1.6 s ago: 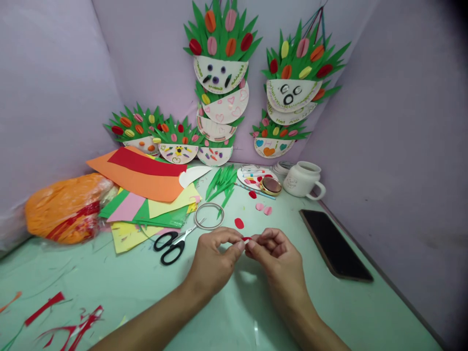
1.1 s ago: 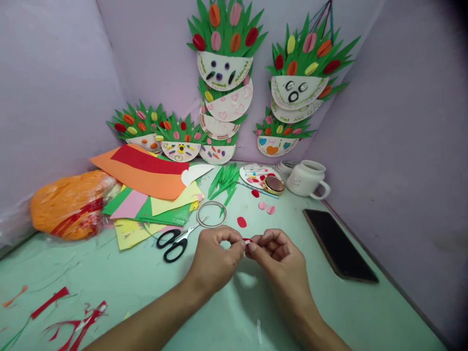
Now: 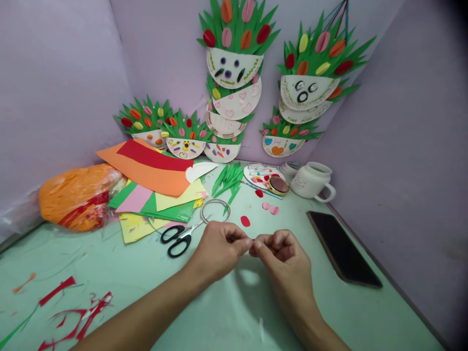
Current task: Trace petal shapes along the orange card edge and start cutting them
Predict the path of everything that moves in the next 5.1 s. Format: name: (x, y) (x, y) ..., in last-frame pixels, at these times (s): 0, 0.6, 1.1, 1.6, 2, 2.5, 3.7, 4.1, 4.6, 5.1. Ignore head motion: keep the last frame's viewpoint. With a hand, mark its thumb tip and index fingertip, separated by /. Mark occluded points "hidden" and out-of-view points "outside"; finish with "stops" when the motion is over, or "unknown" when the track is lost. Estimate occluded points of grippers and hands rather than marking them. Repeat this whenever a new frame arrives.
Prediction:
red paper petal piece: (253, 243) (250, 241) (247, 235) (249, 240) (248, 240) (249, 238) (251, 233) (267, 251) (267, 254) (261, 244)
left hand: (251, 240)/(249, 247) (248, 244)/(247, 250) (243, 239)/(244, 248) (243, 244)/(247, 257) (242, 243)/(247, 253) (240, 239)/(244, 246) (249, 238)/(244, 240) (252, 244)/(260, 251) (246, 252)/(267, 256) (254, 242)/(249, 249)
right hand: (255, 238)/(277, 247) (253, 239)/(274, 244) (255, 247)/(245, 236) (253, 245)/(244, 240) (254, 245)/(245, 240) (258, 243)/(253, 249) (269, 256)/(271, 258) (273, 252)/(273, 251) (271, 253)/(269, 258) (272, 249)/(266, 248)

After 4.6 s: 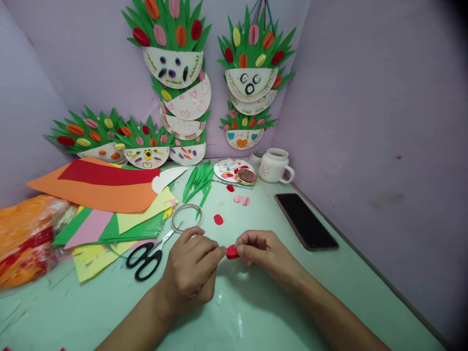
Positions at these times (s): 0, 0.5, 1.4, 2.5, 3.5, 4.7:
red paper petal piece: (232, 252) (226, 242) stops
left hand: (211, 256)/(230, 254) (218, 243)/(217, 250) (223, 249)/(221, 252) (224, 247)/(222, 253) (221, 240)/(226, 257) (226, 248)/(224, 253)
right hand: (236, 250)/(236, 254) (236, 245)/(232, 245) (229, 251)/(236, 242) (227, 250)/(239, 246) (230, 245)/(241, 241) (217, 253)/(230, 245)

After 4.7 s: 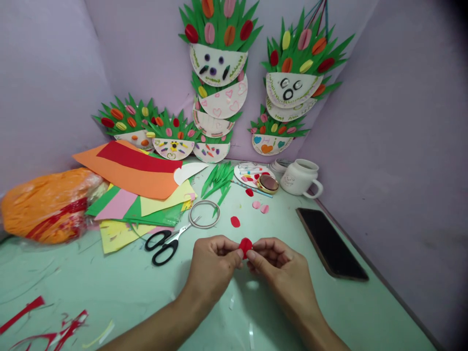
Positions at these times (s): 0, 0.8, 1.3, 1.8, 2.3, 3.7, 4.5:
red paper petal piece: (246, 247) (246, 247) (246, 247) (248, 248) (248, 247) (246, 248) (246, 258)
left hand: (250, 251)/(246, 256) (258, 250)/(247, 254) (251, 250)/(247, 255) (252, 250)/(249, 258) (252, 250)/(250, 256) (247, 265)/(245, 249) (241, 257)/(243, 265)
right hand: (240, 254)/(251, 249) (246, 249)/(248, 251) (246, 249)/(247, 253) (248, 247)/(248, 252) (249, 247)/(255, 247) (243, 259)/(248, 241) (249, 255)/(248, 258)

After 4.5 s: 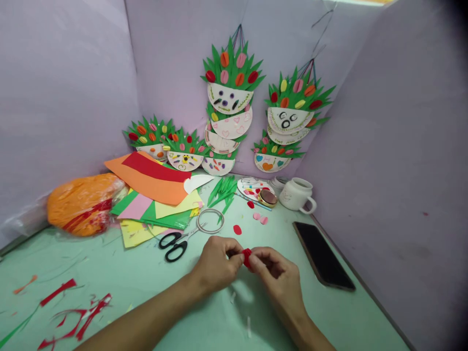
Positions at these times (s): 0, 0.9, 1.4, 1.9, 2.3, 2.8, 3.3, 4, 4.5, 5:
red paper petal piece: (247, 257) (256, 250) (260, 247) (257, 247) (260, 246) (252, 255) (251, 258) (251, 258) (252, 255) (251, 253)
black-handled scissors: (182, 239) (182, 239) (186, 237) (207, 247) (229, 257) (236, 262) (234, 264) (230, 266) (229, 265) (214, 243)
left hand: (244, 256)/(244, 263) (192, 209)/(193, 209) (163, 257)/(175, 243) unknown
right hand: (250, 253)/(249, 258) (261, 246)/(259, 246) (262, 242)/(260, 244) (262, 241)/(258, 245) (263, 241)/(260, 243) (254, 251)/(254, 252) (251, 252)/(251, 257) (251, 253)/(249, 258) (252, 253)/(252, 252) (252, 252)/(253, 253)

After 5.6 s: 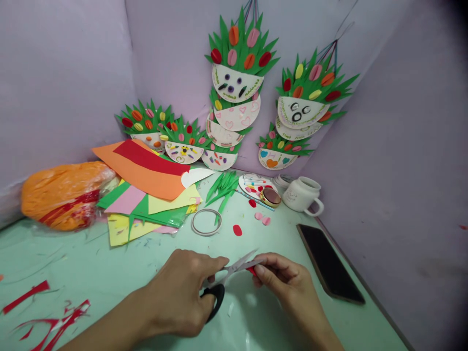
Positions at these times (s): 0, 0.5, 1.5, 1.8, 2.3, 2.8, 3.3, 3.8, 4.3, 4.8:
red paper petal piece: (252, 270) (252, 272) (245, 273) (235, 288) (242, 271) (254, 262) (253, 265) stops
black-handled scissors: (225, 274) (222, 275) (215, 246) (230, 258) (222, 255) (227, 259) (234, 272) (233, 272) (233, 272) (230, 273)
left hand: (207, 296)/(222, 291) (201, 296)/(218, 295) (227, 269)/(223, 250) (237, 283)/(234, 261) (245, 276)/(226, 249) (225, 286)/(230, 269) (220, 298)/(235, 282) (219, 299)/(235, 286) (220, 297)/(235, 286) (215, 297)/(232, 287)
right hand: (252, 266)/(251, 266) (251, 267)/(249, 268) (245, 270)/(247, 269) (234, 282)/(236, 263) (240, 272)/(236, 273) (254, 260)/(250, 263) (254, 261)/(250, 267) (252, 262)/(248, 264) stops

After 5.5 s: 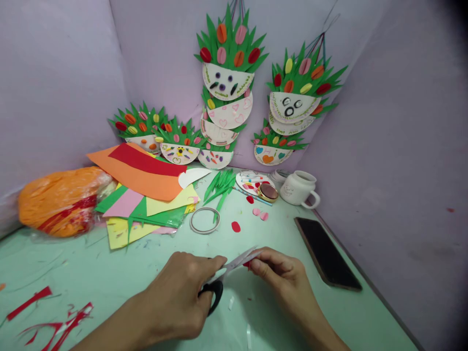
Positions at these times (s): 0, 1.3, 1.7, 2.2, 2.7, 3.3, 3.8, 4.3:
red paper petal piece: (249, 263) (252, 260) (251, 264) (250, 264) (249, 270) (246, 273) (252, 257) (257, 251)
black-handled scissors: (222, 272) (225, 268) (225, 272) (223, 272) (218, 274) (213, 275) (207, 241) (202, 245)
left hand: (204, 294)/(224, 289) (210, 290)/(224, 281) (211, 294)/(229, 290) (207, 294)/(229, 290) (198, 293)/(218, 289) (193, 290)/(214, 286) (203, 259)/(212, 251) (187, 256)/(195, 253)
right hand: (249, 260)/(244, 264) (252, 255)/(247, 259) (250, 258)/(246, 264) (249, 258)/(245, 265) (247, 264)/(244, 271) (245, 266)/(243, 276) (254, 255)/(251, 254) (259, 252)/(257, 249)

